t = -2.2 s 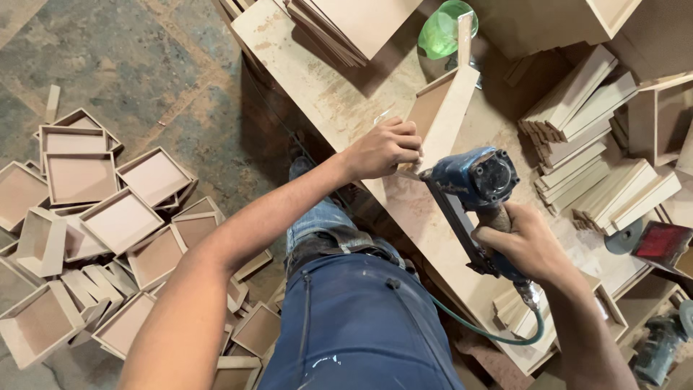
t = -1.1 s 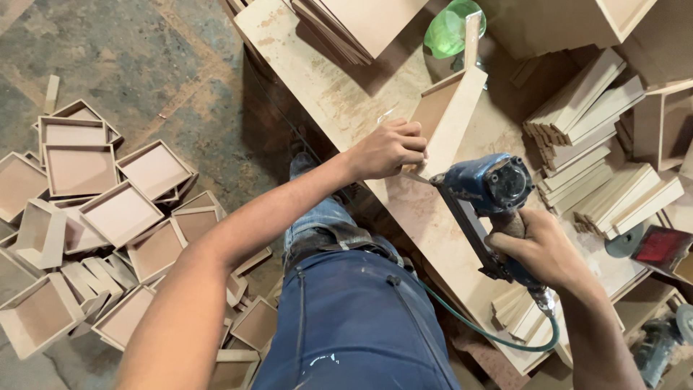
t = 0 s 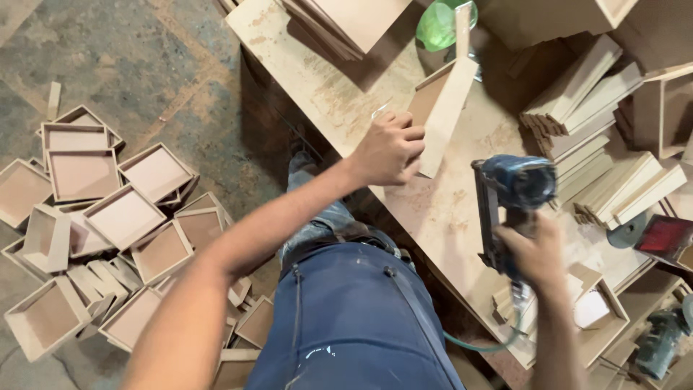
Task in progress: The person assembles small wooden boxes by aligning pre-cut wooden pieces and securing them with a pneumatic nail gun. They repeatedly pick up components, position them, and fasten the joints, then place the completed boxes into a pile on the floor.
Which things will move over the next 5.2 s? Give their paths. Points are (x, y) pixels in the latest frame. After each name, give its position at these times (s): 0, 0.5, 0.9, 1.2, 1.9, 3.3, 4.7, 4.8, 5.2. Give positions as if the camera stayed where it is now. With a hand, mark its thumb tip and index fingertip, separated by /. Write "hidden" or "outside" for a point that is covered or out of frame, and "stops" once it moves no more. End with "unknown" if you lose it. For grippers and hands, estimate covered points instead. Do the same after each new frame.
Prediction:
blue pneumatic nail gun: (511, 208) (463, 212) stops
shallow wooden box: (440, 114) (444, 113) (421, 133) (421, 127) (419, 125) (420, 123) (411, 113) stops
left hand: (415, 163)/(409, 155) (433, 127)/(444, 88) (419, 131)/(438, 132) (423, 131)/(441, 134) (412, 186)/(417, 174) (408, 181)/(417, 170) (392, 175)/(410, 164) stops
right hand: (499, 228)/(505, 221) (439, 219)/(474, 202) (478, 188)/(482, 169) (439, 194)/(449, 171) (423, 189)/(428, 177) (418, 193)/(432, 181) (401, 172)/(417, 178) stops

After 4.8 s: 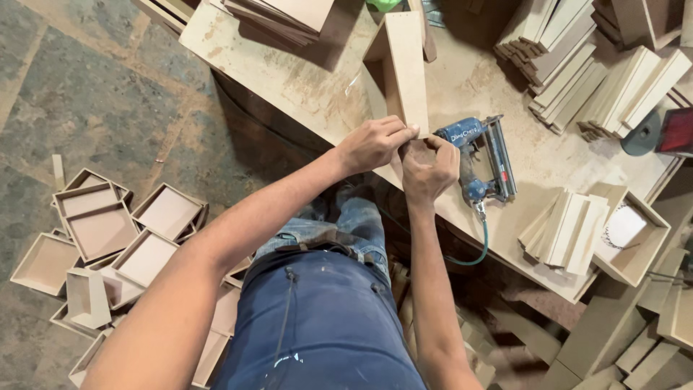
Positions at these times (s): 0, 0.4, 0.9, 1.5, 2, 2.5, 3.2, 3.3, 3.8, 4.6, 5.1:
blue pneumatic nail gun: (476, 156) (476, 156) (472, 152) (509, 170) (481, 163) (483, 159) (492, 159) (503, 162) (471, 155) stops
shallow wooden box: (400, 78) (402, 79) (402, 79) (399, 81) (399, 79) (402, 75) (400, 73) (402, 75) (402, 78) (397, 107) (395, 95)
left hand: (400, 143)/(415, 126) (401, 142)/(415, 127) (411, 137)/(413, 129) (413, 144)/(413, 134) (406, 140)/(414, 135) (411, 138)/(414, 134) (412, 140)/(410, 135) (413, 141)/(410, 135) (425, 103)/(388, 40) (350, 113)/(353, 72) (365, 88)/(359, 98)
right hand: (408, 138)/(427, 138) (409, 137)/(429, 137) (454, 170)/(486, 145) (500, 192)/(495, 180) (478, 188)/(472, 173) (479, 185)/(482, 183) (494, 187)/(495, 185) (492, 184)/(495, 181) (452, 165)/(476, 136) (436, 126)/(424, 128) (404, 112)/(417, 108)

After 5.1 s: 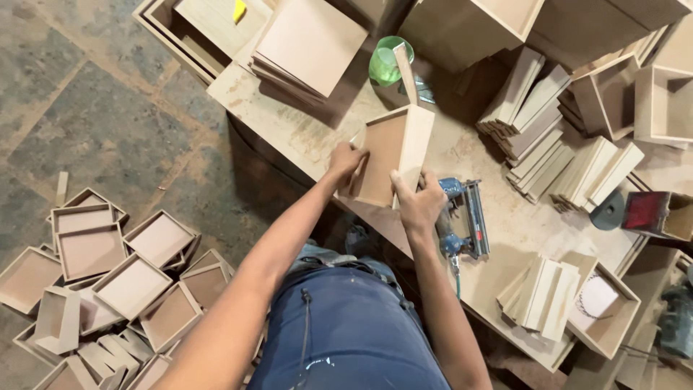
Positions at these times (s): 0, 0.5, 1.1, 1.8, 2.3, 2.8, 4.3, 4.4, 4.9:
shallow wooden box: (390, 157) (382, 152) (388, 155) (385, 144) (384, 143) (386, 146) (385, 141) (388, 146) (385, 140)
wooden side strip: (413, 152) (390, 153) (398, 156) (363, 137) (372, 130) (378, 136) (390, 132) (392, 141) (390, 133)
left hand: (364, 148)/(359, 156) (356, 175)/(359, 167) (364, 163)/(363, 156) (358, 125)/(355, 136) (370, 125)/(369, 127) (381, 132)/(374, 130) (399, 137)/(382, 118) (393, 125)/(384, 119) (398, 73)/(413, 86)
right hand: (395, 173)/(407, 170) (387, 175)/(390, 163) (401, 177)/(402, 167) (409, 188)/(413, 173) (376, 200)/(386, 179) (374, 201)/(379, 185) (372, 193)/(398, 179) (369, 191)/(400, 181) (369, 190)/(392, 182)

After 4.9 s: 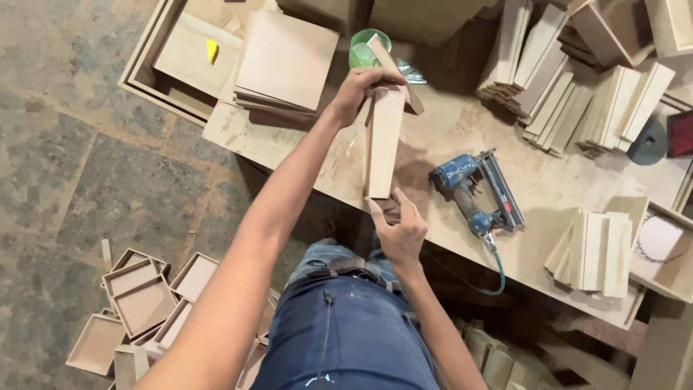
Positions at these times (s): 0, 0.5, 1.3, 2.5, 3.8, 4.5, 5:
left hand: (380, 76)/(399, 84) (395, 61)/(405, 95) (404, 72)/(409, 93) (405, 94)/(405, 92) (372, 207)/(378, 192) (377, 195)/(378, 191) (375, 194)/(379, 187)
right hand: (374, 205)/(396, 191) (370, 207)/(389, 193) (372, 200)/(390, 190) (386, 203)/(396, 187) (392, 206)/(388, 196) (416, 159)/(410, 152) (394, 86)/(403, 92)

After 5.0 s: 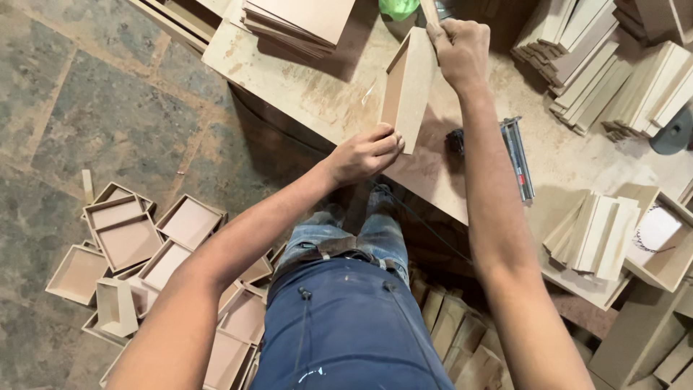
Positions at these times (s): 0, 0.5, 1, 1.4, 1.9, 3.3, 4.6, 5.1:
blue pneumatic nail gun: (501, 158) (501, 158) (501, 158) (501, 158) (486, 154) (451, 182) (461, 177) (477, 147)
left hand: (394, 152)/(400, 144) (392, 154)/(398, 146) (396, 155)/(402, 142) (393, 152)/(398, 142) (390, 153)/(399, 143) (383, 149)/(387, 150) (385, 144)/(388, 147) (398, 131)/(391, 126)
right hand: (429, 26)/(436, 36) (432, 31)/(438, 26) (434, 38)/(437, 22) (426, 29)/(429, 23) (477, 131)/(498, 99) (451, 214)/(453, 192) (462, 210)/(465, 194) (468, 167)/(488, 143)

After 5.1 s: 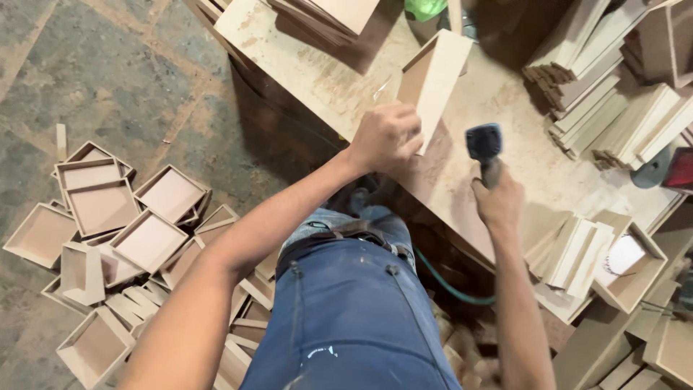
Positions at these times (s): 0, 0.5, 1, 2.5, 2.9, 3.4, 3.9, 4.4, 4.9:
blue pneumatic nail gun: (486, 160) (493, 177) (523, 169) (538, 165) (535, 190) (524, 184) (531, 182) (541, 181) (507, 145)
shallow wooden box: (432, 92) (437, 96) (434, 102) (446, 97) (449, 93) (449, 90) (450, 87) (451, 88) (432, 87)
left hand: (421, 132)/(415, 125) (423, 106)/(426, 87) (436, 97)/(452, 97) (422, 154)/(444, 146) (425, 147)/(444, 142) (431, 145)/(447, 135) (435, 144)/(448, 133) (432, 141)/(447, 134) (434, 126)/(467, 104)
right hand: (474, 179)/(495, 159) (473, 175)/(492, 155) (462, 162)/(465, 139) (520, 179)/(522, 175) (533, 219)/(517, 199) (527, 214)/(511, 195) (535, 213)/(516, 186) (541, 210)/(524, 186) (493, 164)/(517, 135)

